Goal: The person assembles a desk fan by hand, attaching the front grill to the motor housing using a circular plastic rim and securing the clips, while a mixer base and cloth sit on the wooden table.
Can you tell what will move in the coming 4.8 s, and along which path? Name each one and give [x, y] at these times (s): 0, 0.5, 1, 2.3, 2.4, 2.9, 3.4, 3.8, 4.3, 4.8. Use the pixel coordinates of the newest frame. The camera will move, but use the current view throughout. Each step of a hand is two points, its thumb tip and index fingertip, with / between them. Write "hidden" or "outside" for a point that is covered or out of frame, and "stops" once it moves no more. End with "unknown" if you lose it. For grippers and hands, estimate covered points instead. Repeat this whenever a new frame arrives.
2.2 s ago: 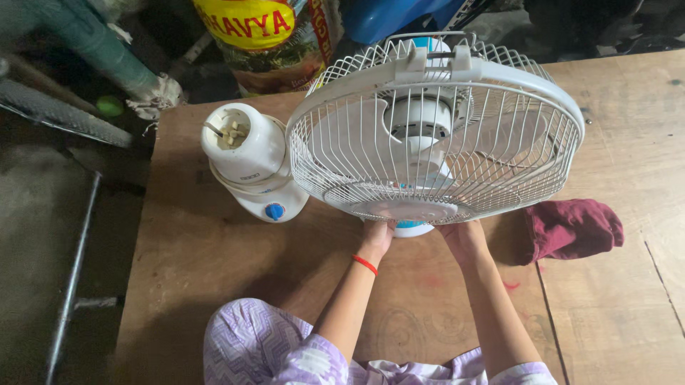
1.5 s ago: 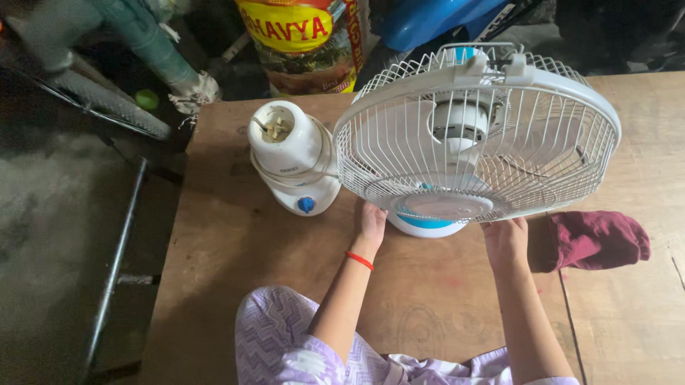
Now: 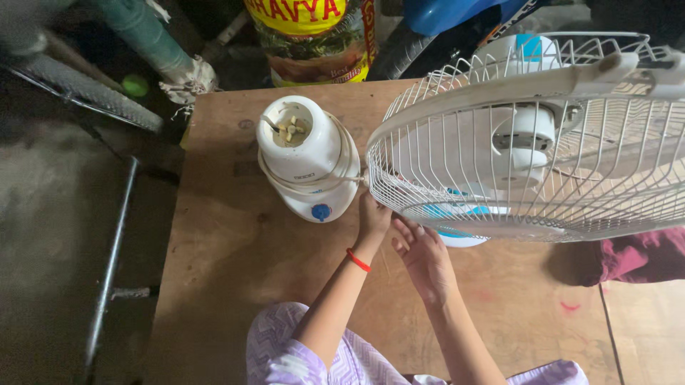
white and blue desk fan with wire grill: [524, 150] [521, 150] [518, 154] [518, 155] [519, 155] [523, 158] [519, 160] [494, 159] [502, 160] [526, 173]
white circular plastic rim: [557, 88] [550, 87] [549, 95] [546, 101] [545, 101] [555, 101] [569, 100] [541, 102] [559, 101] [577, 100]
left hand: [397, 194]/[400, 185] [395, 192]/[400, 182] [395, 194]/[398, 185] [387, 183]/[393, 176] [386, 182]/[394, 175] [383, 186]/[394, 171] [380, 186]/[397, 170] [378, 186]/[398, 171] [367, 163]/[362, 138] [387, 151]/[394, 128]
right hand: [422, 232]/[416, 215] [397, 240]/[415, 219] [402, 238]/[406, 224] [410, 251]/[406, 241] [410, 251]/[405, 247] [422, 261]/[413, 246] [533, 164]/[517, 132] [482, 154]/[486, 117] [476, 195]/[495, 145] [485, 187]/[502, 142]

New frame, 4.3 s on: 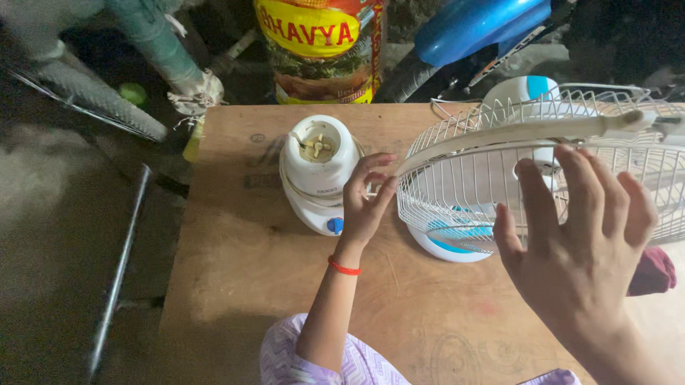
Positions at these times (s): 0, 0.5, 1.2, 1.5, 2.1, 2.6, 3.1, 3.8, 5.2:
white and blue desk fan with wire grill: [524, 176] [551, 186] [573, 193] [585, 195] [588, 191] [576, 195] [581, 194] [573, 189] [576, 179]
white circular plastic rim: [567, 129] [593, 129] [619, 129] [637, 130] [638, 130] [608, 126] [609, 126] [602, 123] [573, 107]
left hand: [395, 176]/[389, 154] [429, 165]/[433, 146] [434, 169]/[442, 153] [536, 144]/[546, 116] [565, 134]/[584, 115] [538, 131]/[548, 98] [540, 142]/[537, 112] [547, 145]/[556, 95] outside/[676, 198]
right hand: [507, 204]/[529, 162] [514, 198]/[533, 161] [508, 195]/[521, 164] [505, 200]/[517, 169] [502, 197]/[516, 168] [501, 198]/[517, 164] [509, 200]/[524, 166] outside outside

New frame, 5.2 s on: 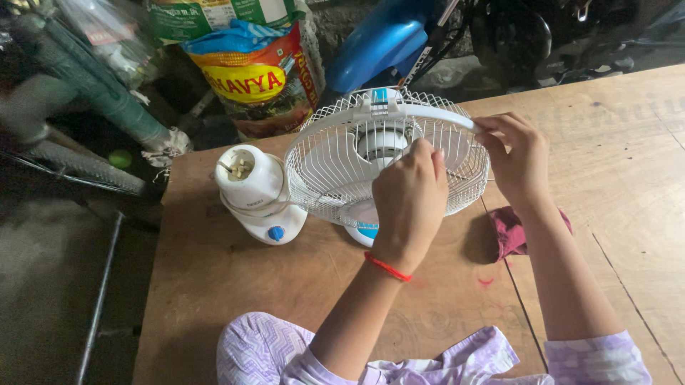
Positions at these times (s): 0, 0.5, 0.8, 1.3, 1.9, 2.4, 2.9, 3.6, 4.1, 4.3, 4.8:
white and blue desk fan with wire grill: [385, 160] [386, 166] [385, 166] [384, 165] [394, 165] [403, 166] [399, 168] [392, 167] [381, 177] [379, 180] [387, 178]
white circular plastic rim: [383, 110] [383, 118] [383, 117] [382, 115] [395, 116] [404, 117] [404, 117] [405, 114] [393, 114] [389, 118] [396, 116]
left hand: [445, 154]/[430, 161] [440, 154]/[431, 166] [439, 156]/[430, 165] [437, 158]/[429, 167] [413, 243]/[407, 242] [357, 211]/[375, 206] [355, 212]/[368, 201] [356, 212]/[371, 202] [318, 196]/[311, 189] [353, 137]/[335, 108] [390, 142]/[378, 148]
right hand: [483, 136]/[479, 120] [490, 151]/[478, 129] [490, 158]/[488, 142] [482, 194]/[478, 168] [481, 188]/[482, 175] [480, 198]/[468, 193] [514, 174]/[512, 162] [426, 121]/[422, 107] stops

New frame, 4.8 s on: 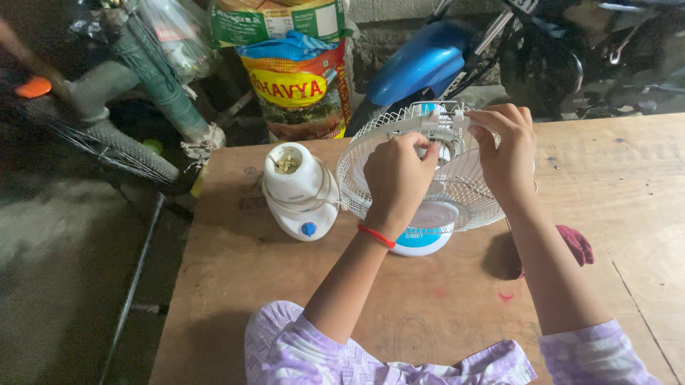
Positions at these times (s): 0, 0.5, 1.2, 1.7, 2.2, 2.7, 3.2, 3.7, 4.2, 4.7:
left hand: [440, 143]/[426, 148] [432, 139]/[424, 149] [431, 139]/[422, 147] [431, 141]/[421, 150] [439, 123]/[437, 108] [439, 124]/[435, 114] [436, 124]/[434, 115] [418, 147]/[431, 109] [416, 125]/[416, 105] [419, 128]/[425, 117]
right hand: [472, 130]/[470, 115] [464, 132]/[466, 104] [448, 127]/[440, 108] [443, 118]/[442, 115] [448, 119]/[445, 111] [461, 127]/[465, 114] stops

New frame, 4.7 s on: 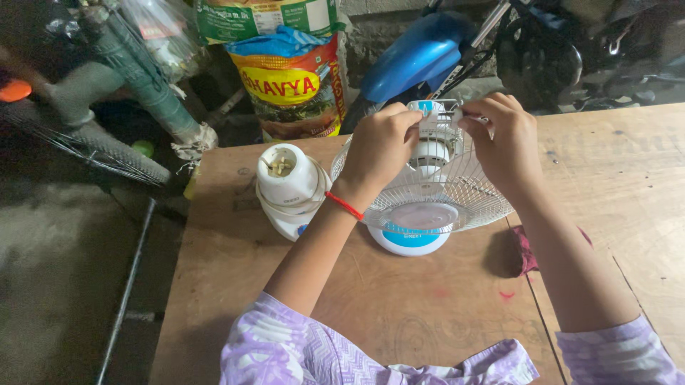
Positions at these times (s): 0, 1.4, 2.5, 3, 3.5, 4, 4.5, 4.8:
right hand: [461, 121]/[464, 107] [474, 124]/[472, 106] [469, 115]/[476, 110] [470, 113]/[479, 109] [470, 113]/[475, 108] [463, 118]/[464, 102] [449, 116]/[449, 109] [448, 118]/[445, 110]

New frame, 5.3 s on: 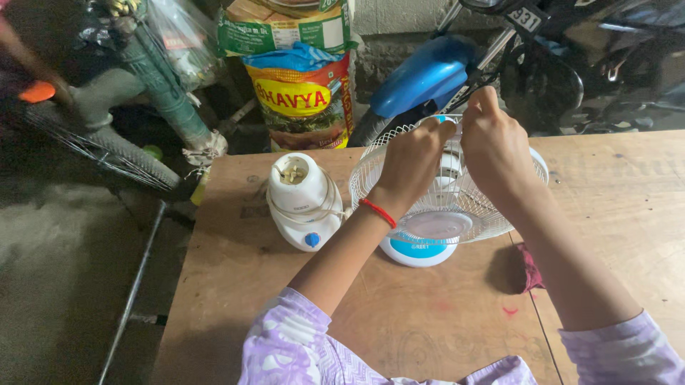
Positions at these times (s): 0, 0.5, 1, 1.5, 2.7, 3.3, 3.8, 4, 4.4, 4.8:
right hand: [472, 128]/[472, 124] [471, 134]/[468, 132] [474, 140]/[464, 129] [486, 138]/[485, 107] [470, 132]/[464, 122] [469, 129]/[471, 128] [470, 125]/[468, 127] [471, 125]/[476, 126] [468, 127]/[467, 128] [473, 129]/[466, 127]

